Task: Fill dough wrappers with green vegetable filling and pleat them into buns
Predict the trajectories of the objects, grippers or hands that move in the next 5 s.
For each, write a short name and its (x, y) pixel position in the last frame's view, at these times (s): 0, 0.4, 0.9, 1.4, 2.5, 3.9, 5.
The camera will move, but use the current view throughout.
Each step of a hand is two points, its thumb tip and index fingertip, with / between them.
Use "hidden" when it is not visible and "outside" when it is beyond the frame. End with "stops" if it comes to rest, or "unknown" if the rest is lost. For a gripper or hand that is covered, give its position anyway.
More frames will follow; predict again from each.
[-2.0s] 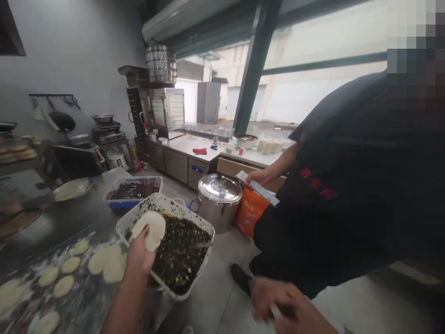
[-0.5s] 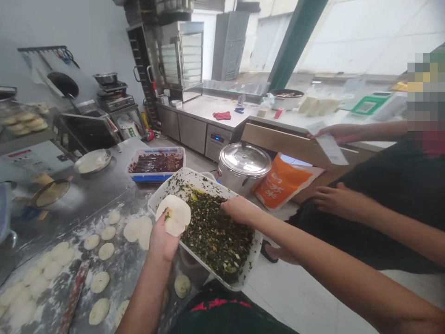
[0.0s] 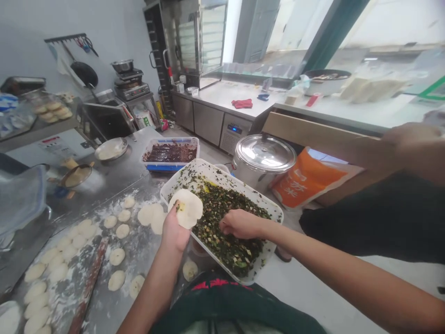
round dough wrapper (vegetable bun): (186, 208) (190, 208) (213, 211) (207, 210) (197, 206) (205, 213) (204, 215)
flat metal filling spatula: hidden (239, 233) (228, 210) (218, 213) (239, 215) (237, 210) (234, 228)
left hand: (181, 201)/(185, 196) (185, 201)/(189, 196) (204, 201)/(212, 196) (198, 198)/(206, 194) (191, 196)/(195, 188) (195, 205)/(199, 197) (196, 202)/(204, 198)
right hand: (230, 231)/(227, 234) (242, 234)/(247, 237) (242, 219)/(227, 210) (253, 221)/(228, 210) (244, 215)/(239, 217) (261, 229)/(244, 212) (249, 230)/(245, 235)

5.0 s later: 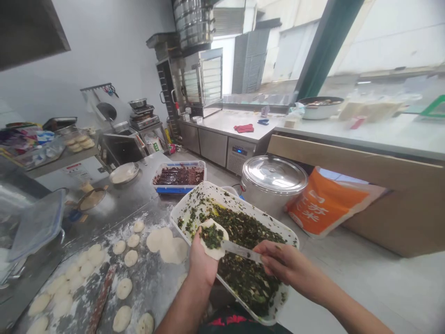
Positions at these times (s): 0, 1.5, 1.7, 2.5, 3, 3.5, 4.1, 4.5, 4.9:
round dough wrapper (vegetable bun): (212, 238) (221, 239) (214, 239) (238, 259) (235, 247) (232, 246) (230, 234) (231, 240) (231, 243)
flat metal filling spatula: (241, 251) (228, 241) (249, 241) hidden hidden hidden hidden hidden hidden
left hand: (204, 225)/(211, 221) (209, 224)/(215, 219) (206, 225)/(212, 221) (238, 246)/(238, 237) (230, 235)/(236, 233) (234, 240)/(233, 230) (229, 228)/(229, 218) (240, 240)/(237, 231) (234, 245)/(240, 233)
right hand: (257, 255)/(254, 261) (245, 244)/(246, 246) (266, 243)/(268, 247) (238, 240)/(240, 243) (236, 226)/(238, 228) (235, 231)/(231, 227) (236, 219)/(236, 221) (237, 229)/(231, 225) (235, 232)/(233, 231)

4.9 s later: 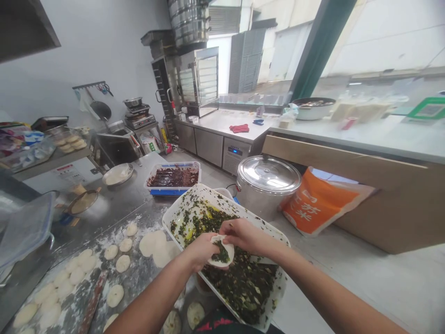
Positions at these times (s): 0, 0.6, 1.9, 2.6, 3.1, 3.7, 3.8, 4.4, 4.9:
round dough wrapper (vegetable bun): (221, 251) (222, 246) (224, 242) (226, 245) (223, 239) (224, 235) (225, 236) (223, 237) (219, 233)
left hand: (225, 253)/(232, 240) (228, 249)/(227, 233) (224, 243)/(230, 232) (228, 251)/(235, 238) (223, 239)/(226, 228) (224, 232)/(226, 223) (226, 231)/(229, 224) (213, 214)/(229, 225) (206, 211)/(224, 222)
right hand: (226, 240)/(224, 238) (229, 236)/(227, 238) (232, 237)/(225, 233) (232, 239)/(229, 238) (230, 233)/(228, 232) (228, 228)/(229, 229) (230, 229)/(230, 231) (230, 231)/(227, 230) (228, 230)/(223, 227)

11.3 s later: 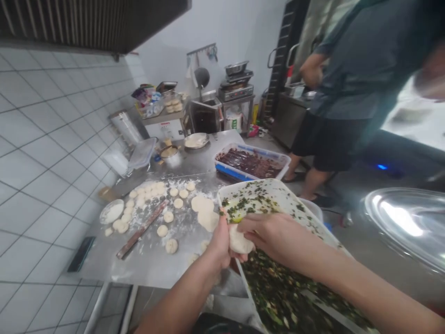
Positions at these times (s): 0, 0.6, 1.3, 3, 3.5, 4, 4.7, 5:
round dough wrapper (vegetable bun): (240, 240) (176, 224) (170, 218) hidden (183, 218) stops
flat metal filling spatula: (332, 312) (332, 312) (332, 312) (332, 312) (325, 306) (298, 269) (274, 281) (297, 273)
round dough wrapper: (201, 203) (201, 203) (201, 203) hidden (229, 225) (231, 219) (230, 216) (239, 226)
right hand: (247, 232)/(248, 239) (176, 216)/(176, 219) (164, 219)/(163, 207) (168, 217)/(164, 214) (326, 301)/(333, 306) (335, 288)/(324, 285) (284, 279)/(285, 290) (303, 269)/(308, 285)

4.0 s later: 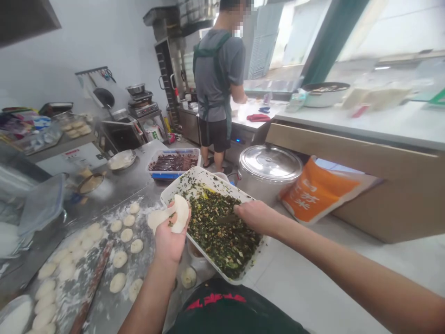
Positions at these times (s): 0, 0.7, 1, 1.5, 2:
flat metal filling spatula: (229, 219) (222, 238) (229, 221) (209, 215) (212, 222)
round dough wrapper: (179, 213) (179, 212) (188, 216) (201, 213) (191, 214)
left hand: (177, 212)/(175, 201) (173, 204)/(172, 198) (177, 201)/(182, 197) (189, 197)/(196, 191) (177, 201)/(183, 195)
right hand: (243, 214)/(239, 217) (223, 230)/(226, 238) (227, 214)/(233, 223) (225, 220)/(206, 208) (227, 219)/(218, 221)

